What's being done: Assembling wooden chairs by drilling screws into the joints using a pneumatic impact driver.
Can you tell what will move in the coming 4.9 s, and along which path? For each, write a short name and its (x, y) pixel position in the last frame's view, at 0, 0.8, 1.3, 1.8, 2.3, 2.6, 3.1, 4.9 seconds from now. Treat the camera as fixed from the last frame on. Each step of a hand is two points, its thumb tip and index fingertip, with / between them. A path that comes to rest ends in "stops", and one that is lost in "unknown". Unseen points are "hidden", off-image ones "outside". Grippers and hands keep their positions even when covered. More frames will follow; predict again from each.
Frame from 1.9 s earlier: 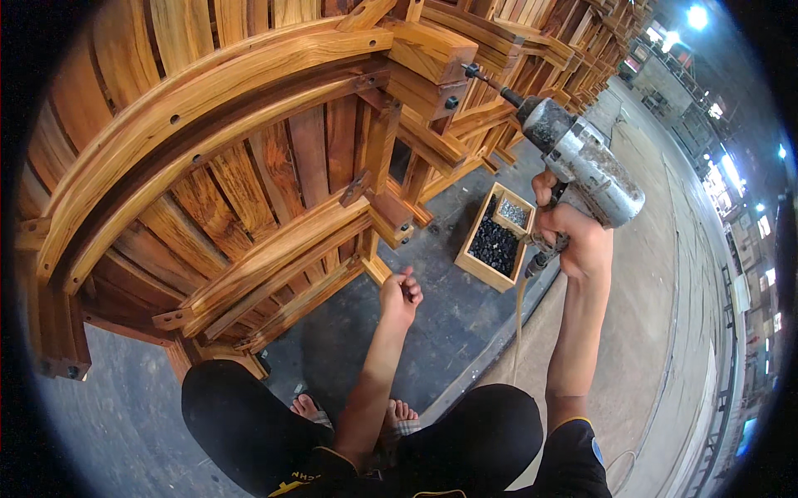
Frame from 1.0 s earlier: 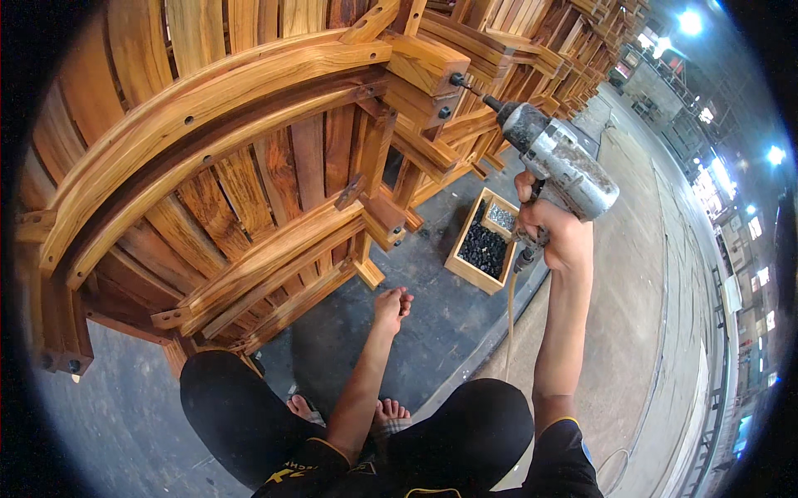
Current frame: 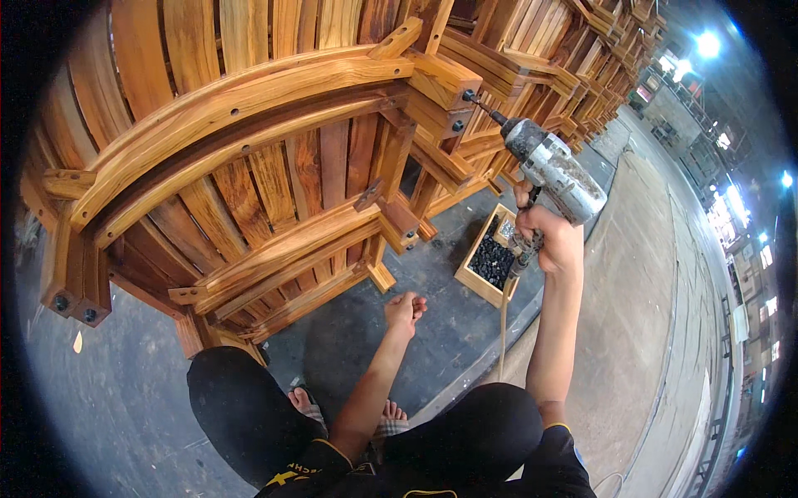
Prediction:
silver pneumatic impact driver: (552, 172) (543, 263) (540, 278) (554, 291) (538, 298) (532, 299) (529, 304) (500, 303)
handful of black caps and screws: hidden hidden hidden (399, 319) (400, 310) (407, 304) (393, 324) (402, 295)
black foot cap with screw: (469, 95) (488, 95) stops
left hand: (413, 291)/(415, 295) (461, 140)/(475, 160) (475, 180)/(491, 187) (401, 306)/(404, 303) (402, 294)/(413, 300) (409, 293)/(418, 296) (399, 317)/(405, 313) (404, 281)/(412, 282)
right hand: (525, 218)/(527, 185) (512, 294)/(518, 264) (500, 310)/(512, 279) (512, 310)/(519, 292) (498, 325)/(505, 305) (493, 327)/(499, 306) (492, 326)/(498, 302) (470, 332)/(473, 313)

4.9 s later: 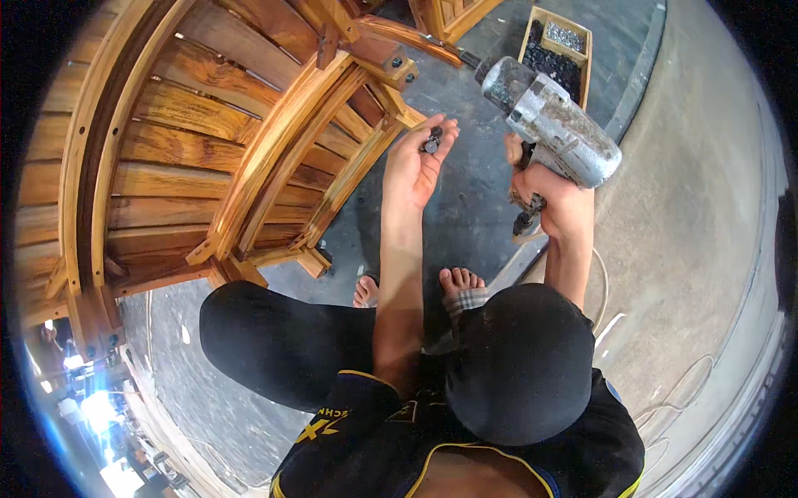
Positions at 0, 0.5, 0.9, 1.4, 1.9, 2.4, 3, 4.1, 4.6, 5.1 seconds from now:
silver pneumatic impact driver: (555, 124) (521, 141) (512, 148) (531, 122) outside hidden hidden hidden hidden hidden
handful of black caps and screws: (431, 141) (392, 115) (387, 113) (380, 91) outside hidden hidden hidden hidden hidden
black foot cap with screw: hidden hidden (385, 92) outside hidden hidden hidden hidden hidden hidden
left hand: (426, 123)/(440, 120) (376, 90)/(400, 89) (362, 81)/(394, 84) (363, 47)/(396, 58) unknown
right hand: (521, 174)/(518, 146) (506, 195)/(500, 168) (503, 200)/(493, 168) (522, 181)/(509, 147) (561, 39)/outside unknown

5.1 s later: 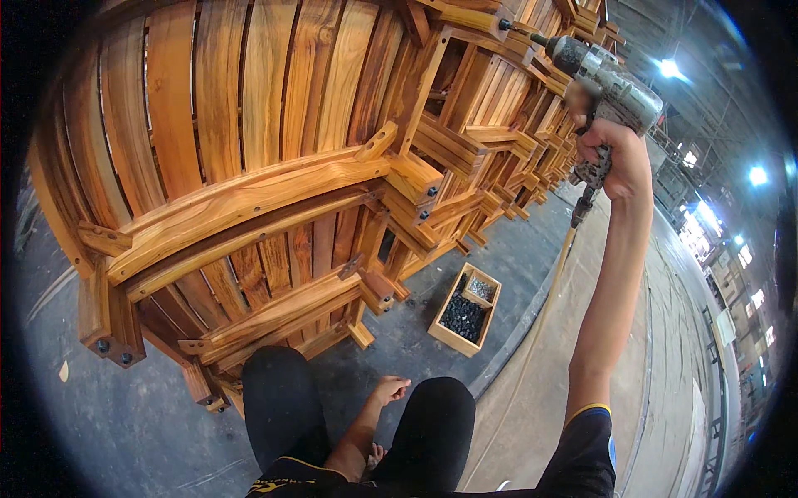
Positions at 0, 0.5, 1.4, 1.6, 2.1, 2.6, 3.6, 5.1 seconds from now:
silver pneumatic impact driver: (608, 85) (607, 85) (612, 175) (565, 271) (500, 311) (499, 310) (497, 316) (497, 327)
handful of black caps and screws: hidden (393, 384) hidden hidden (425, 259) hidden hidden (430, 262)
left hand: (410, 380)/(409, 386) (393, 379)/(399, 379) (403, 347)/(406, 350) (420, 287)/(428, 293) (433, 236)/(443, 239) (446, 233)/(450, 245) (460, 236)/(458, 254) (432, 253)/(436, 249)
right hand: (589, 134)/(585, 118) (589, 133)/(591, 133) (579, 226)/(577, 193) (535, 311)/(540, 274) (480, 339)/(484, 315) (477, 343)/(481, 316) (471, 346)/(475, 327) (469, 355)/(473, 334)

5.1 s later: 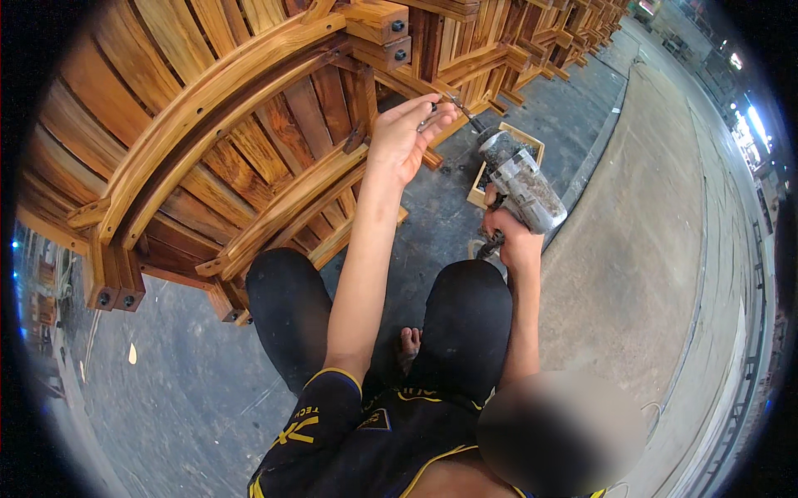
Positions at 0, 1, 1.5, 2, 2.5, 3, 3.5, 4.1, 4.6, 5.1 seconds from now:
silver pneumatic impact driver: (522, 182) (531, 165) (565, 64) hidden hidden hidden hidden hidden hidden hidden
left hand: (428, 100)/(437, 97) (438, 58)/(454, 74) outside unknown
right hand: (491, 219)/(494, 191) (500, 206)/(501, 176) (533, 108)/(534, 69) outside unknown

